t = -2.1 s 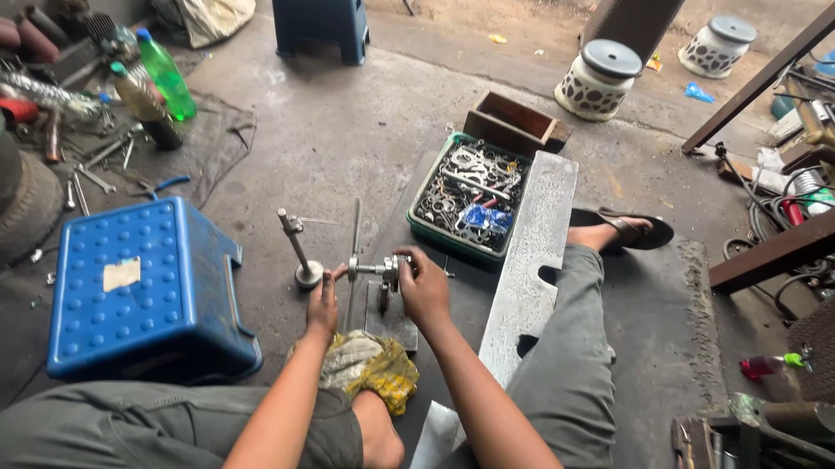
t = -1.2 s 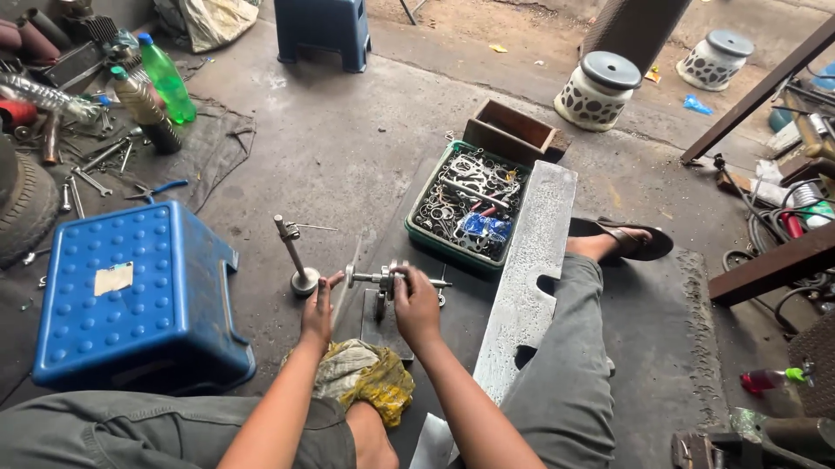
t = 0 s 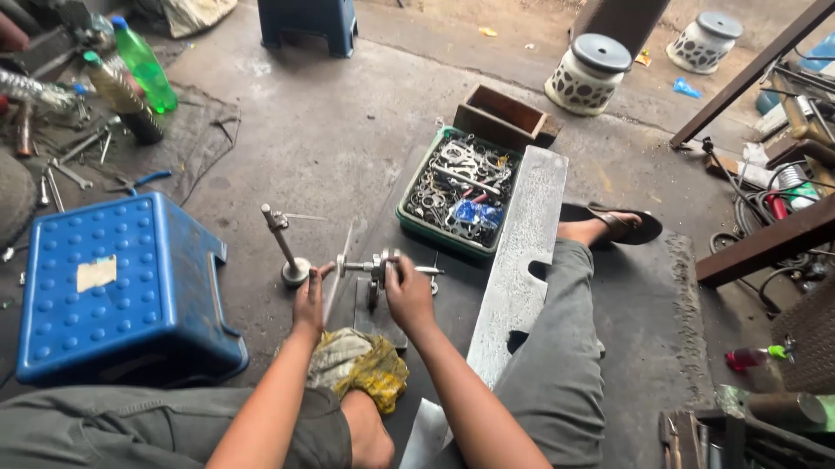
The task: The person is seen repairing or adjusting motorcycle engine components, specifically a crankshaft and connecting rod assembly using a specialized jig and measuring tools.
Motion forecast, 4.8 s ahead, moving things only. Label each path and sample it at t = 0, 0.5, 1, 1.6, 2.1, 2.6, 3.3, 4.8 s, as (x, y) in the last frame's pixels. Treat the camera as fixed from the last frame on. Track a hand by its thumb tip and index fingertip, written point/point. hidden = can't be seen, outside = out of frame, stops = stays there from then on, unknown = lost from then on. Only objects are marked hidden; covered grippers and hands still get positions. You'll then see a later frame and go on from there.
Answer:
right hand: (386, 263)/(386, 255) (386, 265)/(384, 258) (385, 256)/(382, 248) (390, 253)/(389, 248) (389, 247)/(385, 244) (390, 243)/(385, 239) (392, 239)/(388, 239) (391, 249)/(388, 244)

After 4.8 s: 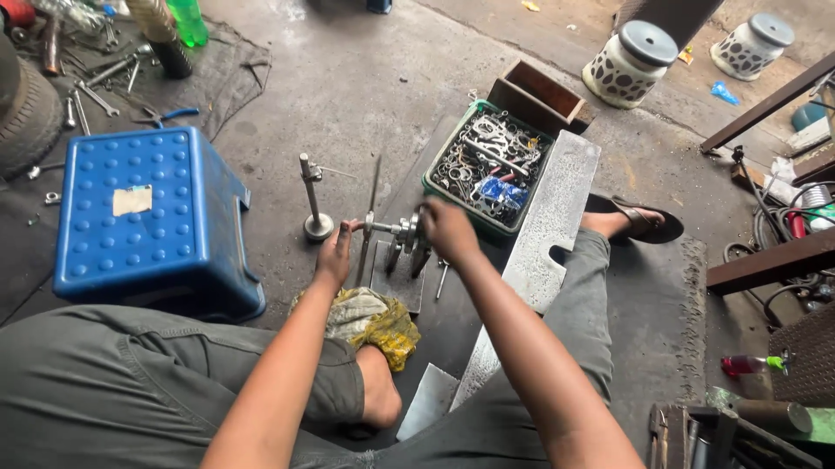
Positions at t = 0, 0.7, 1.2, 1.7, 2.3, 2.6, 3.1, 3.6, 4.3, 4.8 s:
right hand: (424, 213)/(421, 208) (425, 210)/(421, 205) (424, 203)/(420, 198) (421, 207)/(421, 202) (421, 206)/(418, 202) (421, 214)/(416, 207) (416, 224)/(412, 218) (424, 224)/(421, 216) (418, 233)/(415, 224) (416, 232)/(414, 228)

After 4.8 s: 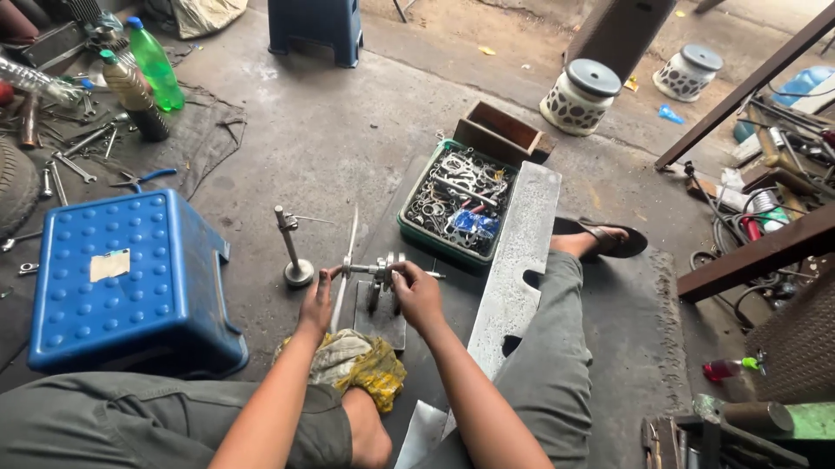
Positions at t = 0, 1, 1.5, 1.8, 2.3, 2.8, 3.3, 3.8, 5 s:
left hand: (322, 269)/(342, 267) (334, 228)/(343, 208) (381, 226)/(392, 212) (365, 291)/(381, 296) (370, 305)/(384, 298) (360, 290)/(385, 281) (380, 274)/(402, 275) (382, 275)/(402, 274) (363, 281)/(386, 281)

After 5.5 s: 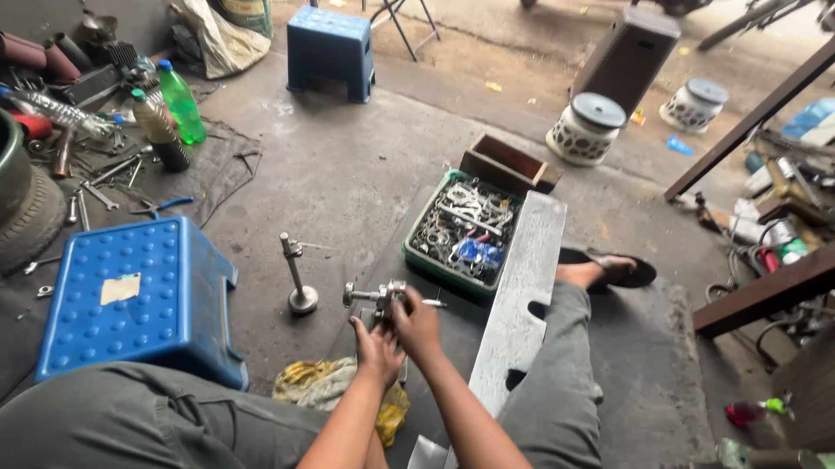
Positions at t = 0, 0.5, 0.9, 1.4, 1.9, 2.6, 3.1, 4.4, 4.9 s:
left hand: (353, 319)/(392, 316) (392, 316)/(383, 299) (379, 307)/(377, 292) (371, 307)/(373, 289) (375, 312)/(377, 291) (382, 312)/(380, 289) (380, 312)/(390, 297) (377, 319)/(379, 305) (373, 310)/(382, 302)

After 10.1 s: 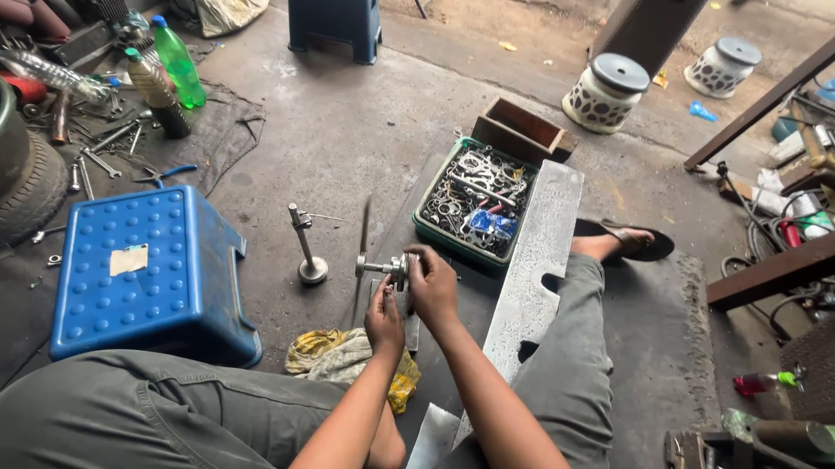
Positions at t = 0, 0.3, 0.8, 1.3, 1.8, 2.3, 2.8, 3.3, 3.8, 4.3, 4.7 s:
left hand: (389, 290)/(390, 278) (388, 287)/(389, 276) (392, 290)/(389, 262) (396, 289)/(390, 261) (391, 289)/(390, 265) (392, 294)/(390, 270) (393, 298)/(389, 270) (393, 304)/(388, 270) (396, 305)/(390, 271) (407, 300)/(383, 272) (408, 298)/(386, 267)

